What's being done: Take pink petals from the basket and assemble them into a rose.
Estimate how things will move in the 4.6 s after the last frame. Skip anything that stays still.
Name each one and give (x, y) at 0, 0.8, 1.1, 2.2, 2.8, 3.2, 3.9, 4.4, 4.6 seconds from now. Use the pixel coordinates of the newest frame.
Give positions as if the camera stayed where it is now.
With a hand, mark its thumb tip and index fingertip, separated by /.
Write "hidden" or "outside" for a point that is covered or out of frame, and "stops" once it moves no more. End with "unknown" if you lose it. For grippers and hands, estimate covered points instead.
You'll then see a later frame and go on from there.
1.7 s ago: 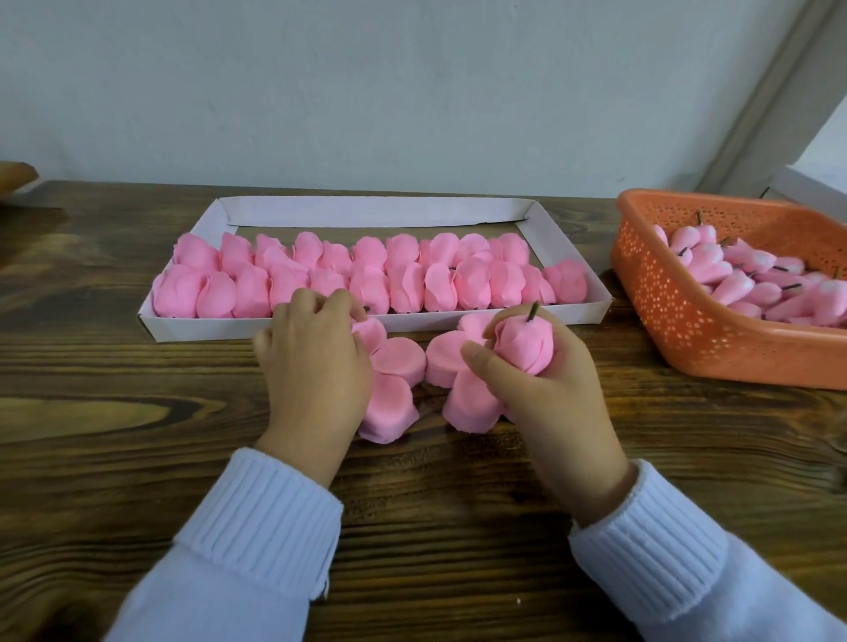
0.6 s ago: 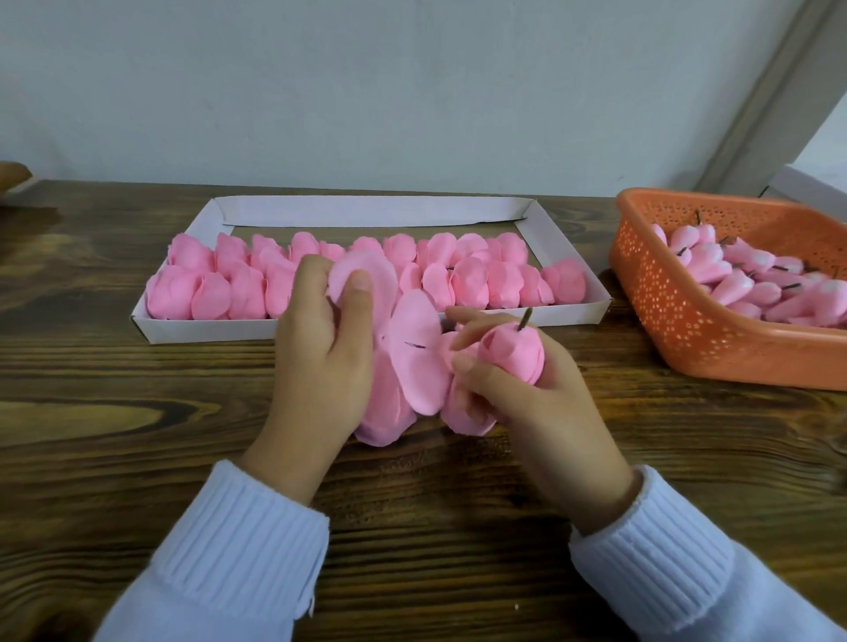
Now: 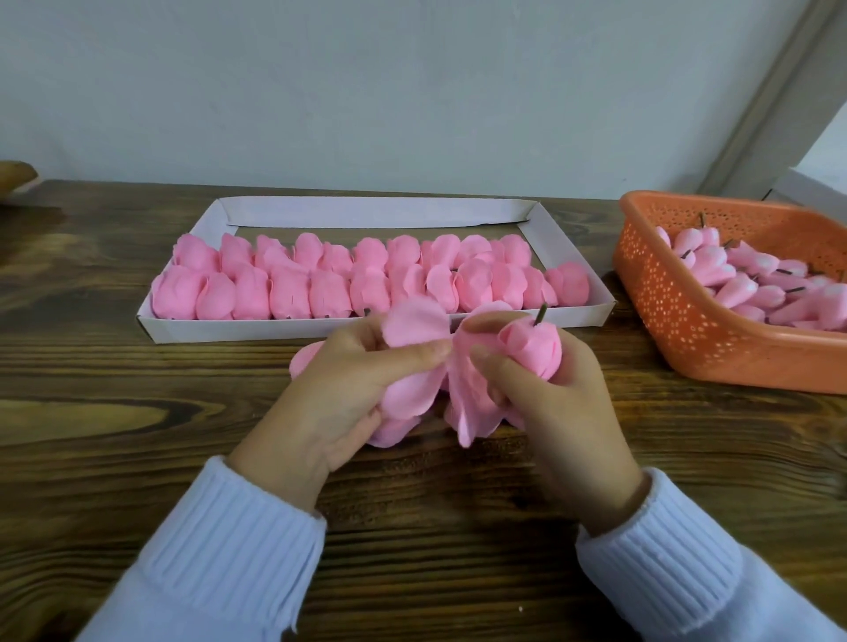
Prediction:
pink foam rose: (531, 348) (470, 409) (480, 398) hidden (456, 362) (454, 368) (453, 358) (464, 376) (479, 374)
pink five-lobed petal sheet: (443, 360) (449, 317) (480, 329) hidden (469, 360) (472, 377) (466, 355) (464, 379) (480, 380)
left hand: (448, 351)/(449, 337) (453, 329)/(463, 302) (452, 353)/(468, 264) (472, 332)/(492, 285) (459, 319)/(479, 290) (481, 326)/(487, 335) (497, 364)/(472, 298) (504, 393)/(484, 290) (520, 399)/(485, 270)
right hand: (478, 359)/(459, 331) (428, 428)/(458, 466) (438, 408)/(450, 420) unknown

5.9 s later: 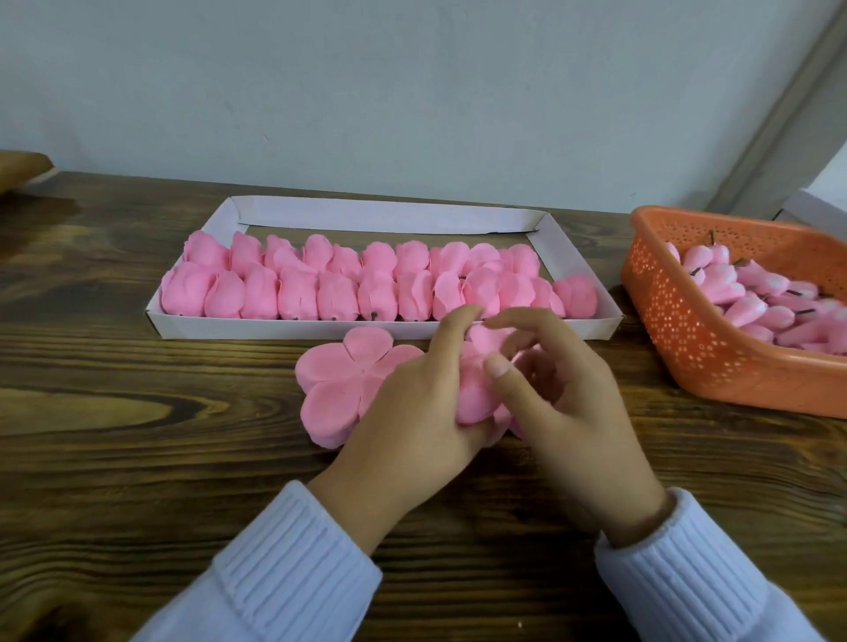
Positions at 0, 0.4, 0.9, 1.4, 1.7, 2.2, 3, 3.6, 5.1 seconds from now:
pink foam rose: (476, 389) (494, 336) (454, 358) (449, 360) (448, 361) (422, 350) (456, 357) stops
pink five-lobed petal sheet: (476, 393) (487, 364) hidden hidden hidden hidden hidden hidden hidden
left hand: (506, 413)/(493, 295) (494, 390)/(469, 285) (526, 385)/(527, 326) (531, 389)/(523, 328) (521, 380)/(529, 344) (493, 358)/(484, 343) (503, 388)/(502, 334) (525, 394)/(503, 332) (514, 374)/(510, 330)
right hand: (485, 359)/(476, 334) (520, 330)/(488, 332) (476, 382)/(439, 343) (466, 363)/(422, 355) (475, 355)/(413, 343) (477, 365)/(459, 330) (498, 366)/(482, 352) (506, 371)/(499, 359) (507, 361)/(512, 341)

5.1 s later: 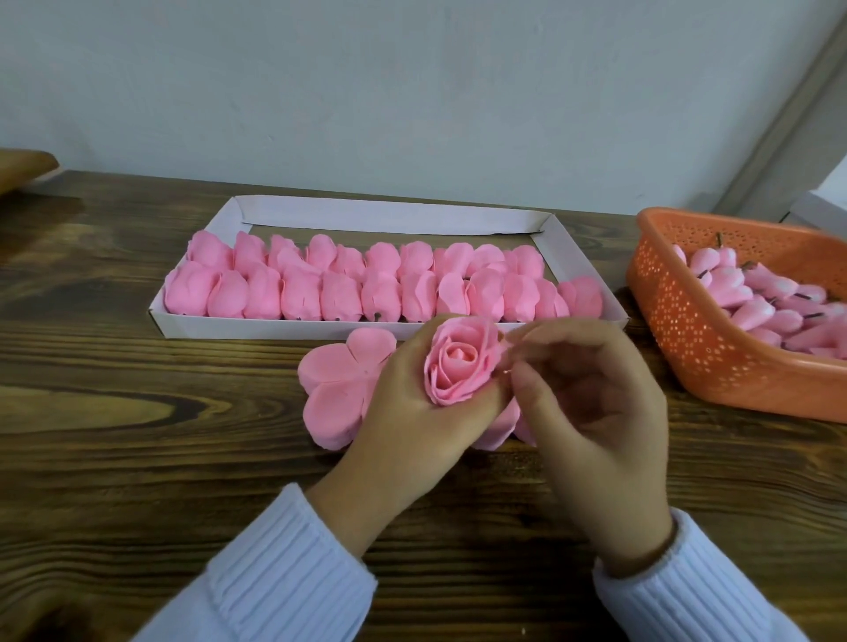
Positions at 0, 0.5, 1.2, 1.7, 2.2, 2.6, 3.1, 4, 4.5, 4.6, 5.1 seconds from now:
pink foam rose: (463, 359) (448, 363) (467, 374) (439, 355) (474, 374) (480, 377) (482, 379) (458, 364) (443, 354) (428, 348) (464, 362)
left hand: (520, 378)/(516, 333) (526, 390)/(505, 378) (545, 406)/(531, 356) (521, 364)/(491, 353) (531, 410)/(515, 363) (531, 407)/(527, 360) (539, 417)/(537, 354) (519, 382)/(502, 325) (518, 374)/(502, 316) (508, 360)/(482, 306) (541, 393)/(502, 288)
right hand: (512, 364)/(517, 344) (459, 399)/(470, 443) (466, 384)/(418, 358) (499, 365)/(481, 344) (543, 370)/(504, 360) (531, 370)/(500, 366) (525, 394)/(512, 391) (506, 358)/(486, 380) (462, 395)/(469, 427) (461, 391)/(469, 427) (470, 374)/(432, 372)

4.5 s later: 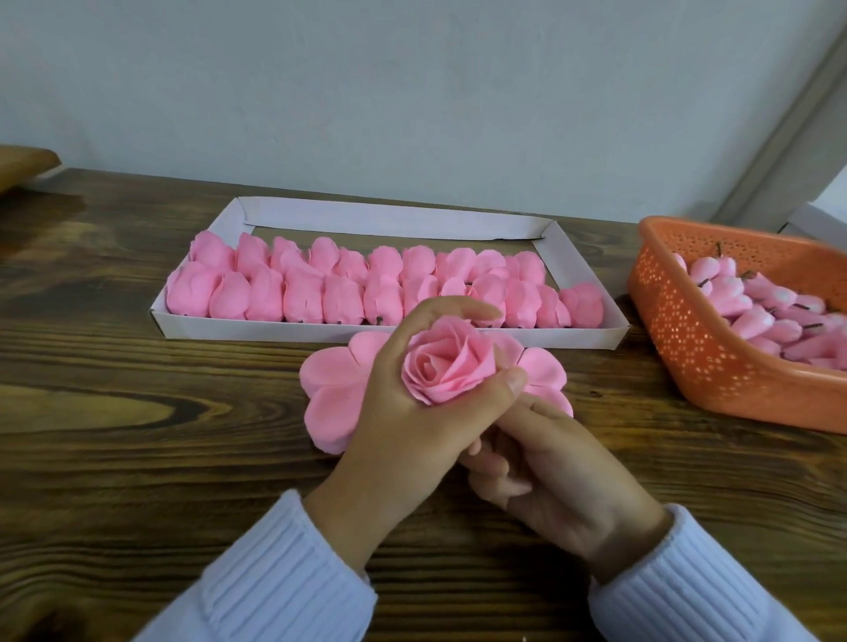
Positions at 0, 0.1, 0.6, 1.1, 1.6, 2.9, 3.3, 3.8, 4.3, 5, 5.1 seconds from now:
pink foam rose: (449, 360) (433, 354) (470, 368) (458, 373) (469, 385) (472, 393) (462, 386) (468, 384) (466, 388) (452, 381) (455, 382)
left hand: (523, 381)/(509, 323) (514, 367)/(489, 313) (546, 401)/(508, 295) (532, 387)/(536, 372) (543, 398)/(550, 385) (556, 411)/(553, 376) (537, 391)/(549, 378) (535, 394)/(545, 368) (546, 404)/(550, 373) (522, 375)/(543, 365) (524, 379)/(541, 367)
right hand: (466, 401)/(473, 433) (465, 397)/(472, 433) (475, 380)/(437, 378) (500, 382)/(424, 353) (475, 389)/(427, 359) (486, 385)/(437, 365) (470, 390)/(430, 372) (472, 389)/(429, 371) (477, 397)/(428, 364) (486, 366)/(431, 378) (480, 379)/(435, 396)

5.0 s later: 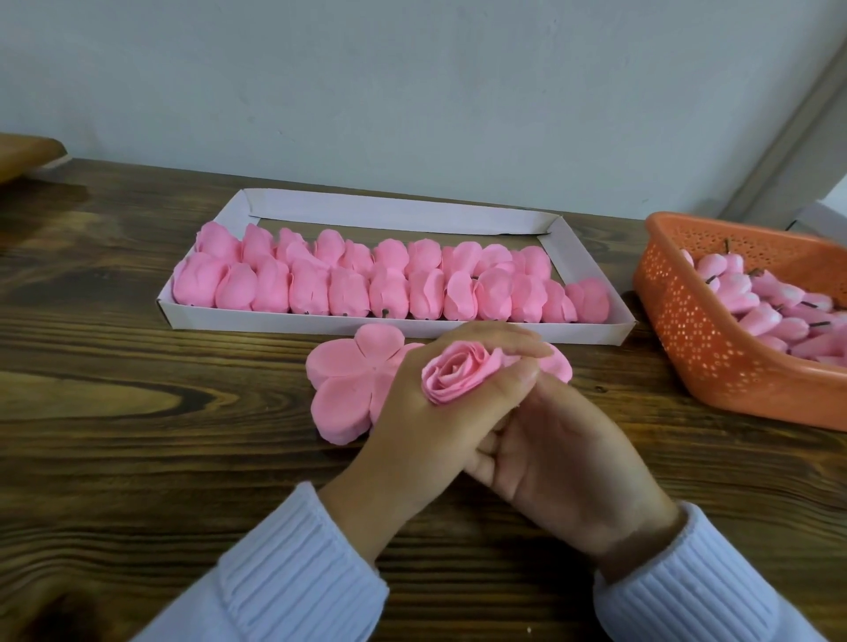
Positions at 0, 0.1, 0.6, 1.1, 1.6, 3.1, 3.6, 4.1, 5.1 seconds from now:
pink foam rose: (461, 371) (463, 373) (469, 380) (465, 377) (471, 378) (478, 389) (468, 383) (467, 375) (457, 371)
left hand: (531, 365)/(552, 355) (534, 369)/(550, 358) (541, 375)/(552, 363) (541, 370)/(558, 356) (547, 372)/(561, 362) (542, 365)/(546, 350) (557, 392)/(552, 324) (564, 393)/(560, 357) (527, 351)/(542, 361)
right hand: (494, 356)/(438, 368) (487, 370)/(443, 386) (485, 380)/(438, 368) (478, 374)/(435, 377) (480, 376)/(441, 382) (540, 326)/(440, 349) (476, 367)/(435, 372) (493, 394)/(441, 357) (491, 378)/(443, 363)

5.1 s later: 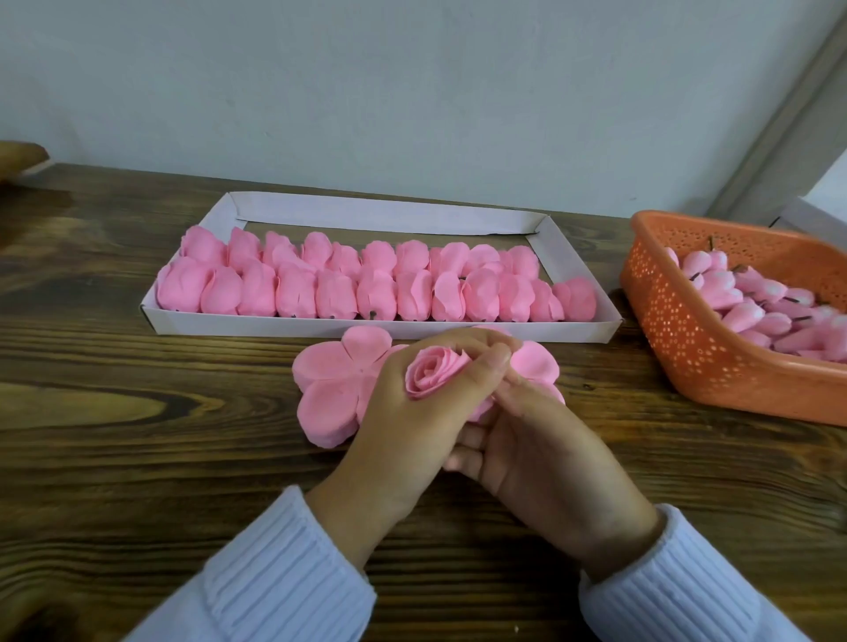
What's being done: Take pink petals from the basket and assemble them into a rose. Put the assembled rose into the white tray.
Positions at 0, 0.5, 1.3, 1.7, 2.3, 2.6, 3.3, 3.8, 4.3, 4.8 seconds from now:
pink foam rose: (439, 372) (441, 373) (452, 374) (457, 368) (481, 362) (475, 363) (479, 366) (479, 369) (538, 190) (548, 247)
left hand: (508, 350)/(524, 360) (499, 346)/(521, 361) (494, 347)/(520, 361) (492, 345)/(508, 340) (480, 339)/(499, 337) (470, 335)/(488, 335) (470, 344)/(482, 337) (477, 334)/(487, 329) (472, 346)/(479, 327) (459, 374)/(468, 370)
right hand: (473, 378)/(427, 364) (469, 386)/(424, 362) (466, 398)/(456, 359) (464, 389)/(462, 360) (475, 382)/(492, 340) (467, 392)/(482, 341) (478, 384)/(476, 344) (479, 390)/(482, 356) (537, 193)/(546, 195) (549, 247)/(559, 263)

